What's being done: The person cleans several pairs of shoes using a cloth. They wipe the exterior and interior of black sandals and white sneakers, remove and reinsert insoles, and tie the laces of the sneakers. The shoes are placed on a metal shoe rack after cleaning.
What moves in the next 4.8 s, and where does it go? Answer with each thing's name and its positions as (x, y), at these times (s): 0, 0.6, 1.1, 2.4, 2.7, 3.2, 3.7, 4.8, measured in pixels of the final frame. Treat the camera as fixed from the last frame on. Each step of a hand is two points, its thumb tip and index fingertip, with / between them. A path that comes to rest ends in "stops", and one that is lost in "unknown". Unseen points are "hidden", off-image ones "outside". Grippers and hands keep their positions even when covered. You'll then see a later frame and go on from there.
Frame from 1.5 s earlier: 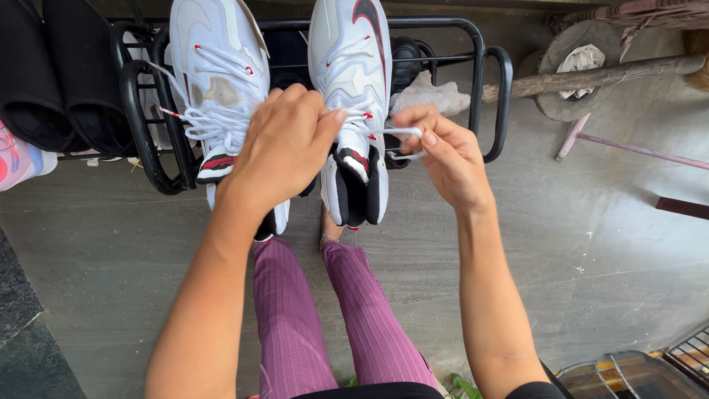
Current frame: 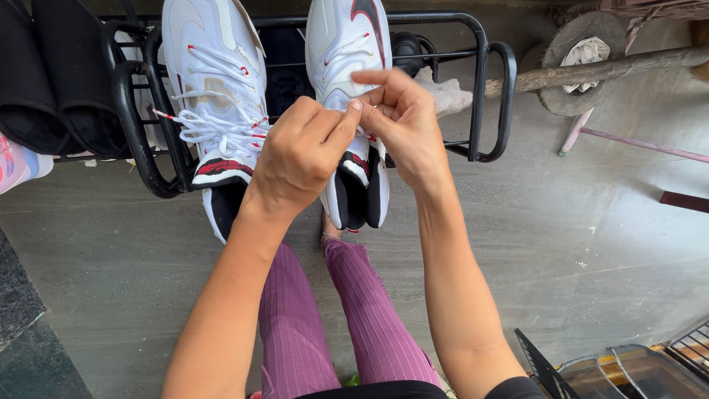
left hand: (343, 124)/(354, 106) (354, 111)/(362, 129) (327, 95)/(311, 65) (333, 119)/(340, 109) (354, 136)/(342, 120) (346, 124)/(342, 102) (344, 127)/(343, 118) (342, 111)/(350, 121)
right hand: (355, 104)/(354, 84) (347, 139)/(365, 129) (374, 130)/(388, 133) (388, 111)/(381, 103) (365, 104)/(373, 95) (352, 116)/(346, 108) (356, 117)/(347, 114) (370, 133)/(385, 132)

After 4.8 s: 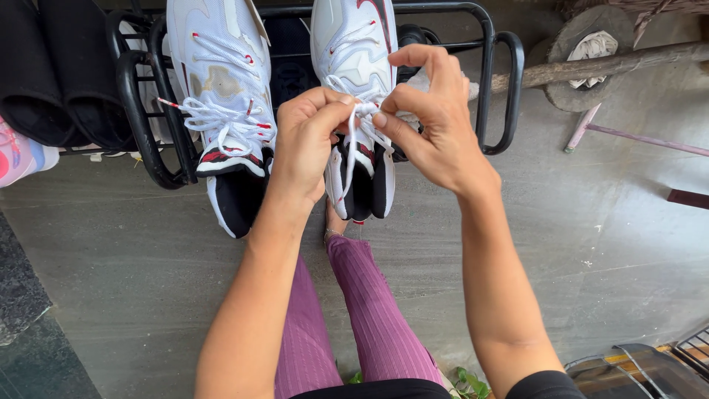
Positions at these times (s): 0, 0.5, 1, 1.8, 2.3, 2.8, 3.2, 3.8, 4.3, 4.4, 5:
white high-top sneaker (left foot): (223, 94) (223, 94) (223, 94) (219, 87) (177, 75) (178, 76) (156, 139) stops
white high-top sneaker (right foot): (356, 93) (352, 93) (340, 86) (316, 85) (242, 84) (239, 87) (224, 145) stops
grey cleaning cloth: (421, 84) (421, 84) (421, 84) (421, 84) (421, 84) (421, 84) (421, 84) (395, 143) (249, 308) (192, 320) outside
left hand: (348, 101)/(356, 112) (310, 101)/(304, 111) (283, 156)/(278, 124) (250, 180)/(217, 170) (200, 163)/(189, 137) (209, 154)/(191, 133) (217, 237)/(196, 223) (296, 257)/(298, 245) (218, 309)/(237, 296) (148, 357)/(160, 329) outside
right hand: (376, 123)/(390, 123) (405, 128)/(414, 131) (396, 148)/(424, 105) (314, 183)/(332, 166) (258, 182)/(268, 166) (252, 177)/(261, 161) (369, 188)/(371, 180) (405, 169)/(410, 164) (232, 374)/(245, 327) (204, 385)/(222, 336) outside

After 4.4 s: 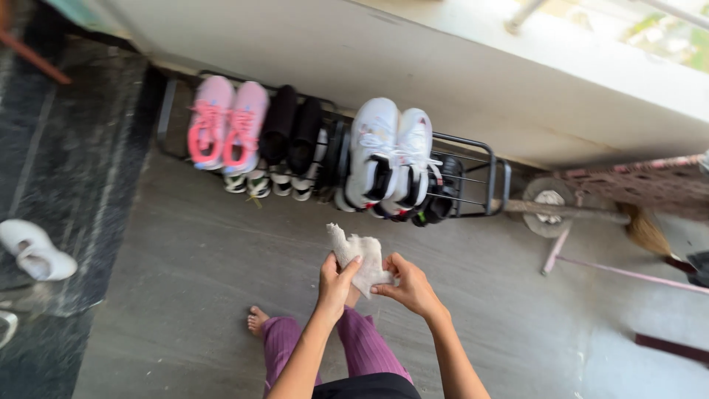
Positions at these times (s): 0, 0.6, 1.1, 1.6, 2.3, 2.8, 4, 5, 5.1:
grey cleaning cloth: (361, 257) (175, 270) (120, 242) (88, 202) outside (65, 191) (248, 353) outside outside
white strap shoe (first of pair): (37, 250) (37, 250) (37, 250) (37, 250) (37, 250) (37, 250) (158, 267) (478, 216) (478, 200)
white strap shoe (second of pair): hidden outside outside outside outside outside (246, 282) (505, 372) (516, 359)
left hand: (359, 256)/(358, 248) (79, 355)/(85, 342) (55, 329)/(75, 325) (56, 263)/(66, 260) (55, 266)/(61, 263) (78, 230)/(78, 239) (170, 304)/(174, 288) (466, 265)/(470, 260) (473, 251)/(475, 245)
right hand: (371, 292)/(382, 267) (162, 299)/(169, 283) (84, 253)/(83, 231) (40, 176)/(55, 172) outside (27, 175)/(38, 169) (253, 329)/(264, 331) outside (490, 398)/outside

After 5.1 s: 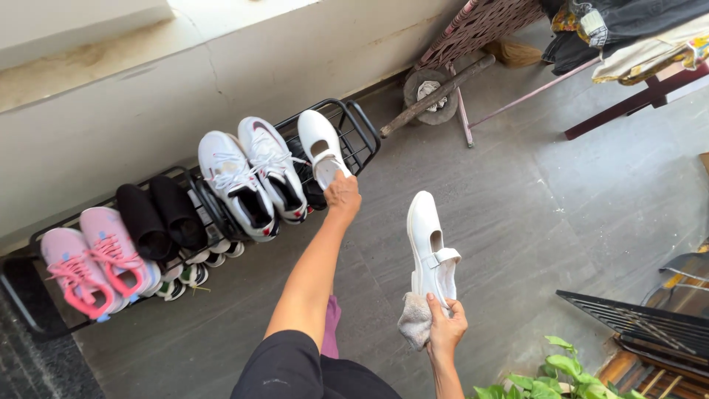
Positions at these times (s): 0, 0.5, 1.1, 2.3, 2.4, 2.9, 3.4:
grey cleaning cloth: (414, 320) (409, 278) (425, 276) (482, 305) (478, 310) (535, 309) (468, 297)
white strap shoe (first of pair): (322, 149) (303, 143) (315, 151) stops
white strap shoe (second of pair): (431, 250) (416, 210) (394, 226) (459, 242) (442, 243) (443, 265) (427, 261)
left hand: (353, 191)/(352, 184) (342, 183)/(332, 166) (425, 227)/(417, 213) (464, 279)/(446, 268) (460, 267)/(426, 257) (438, 290)/(412, 267) (422, 291)/(408, 273)
right hand: (433, 296)/(438, 300) (421, 256)/(429, 258) (429, 269)/(436, 265) (484, 283)/(500, 286) (478, 290)/(496, 294) (474, 303)/(473, 281) (488, 263)/(480, 262)

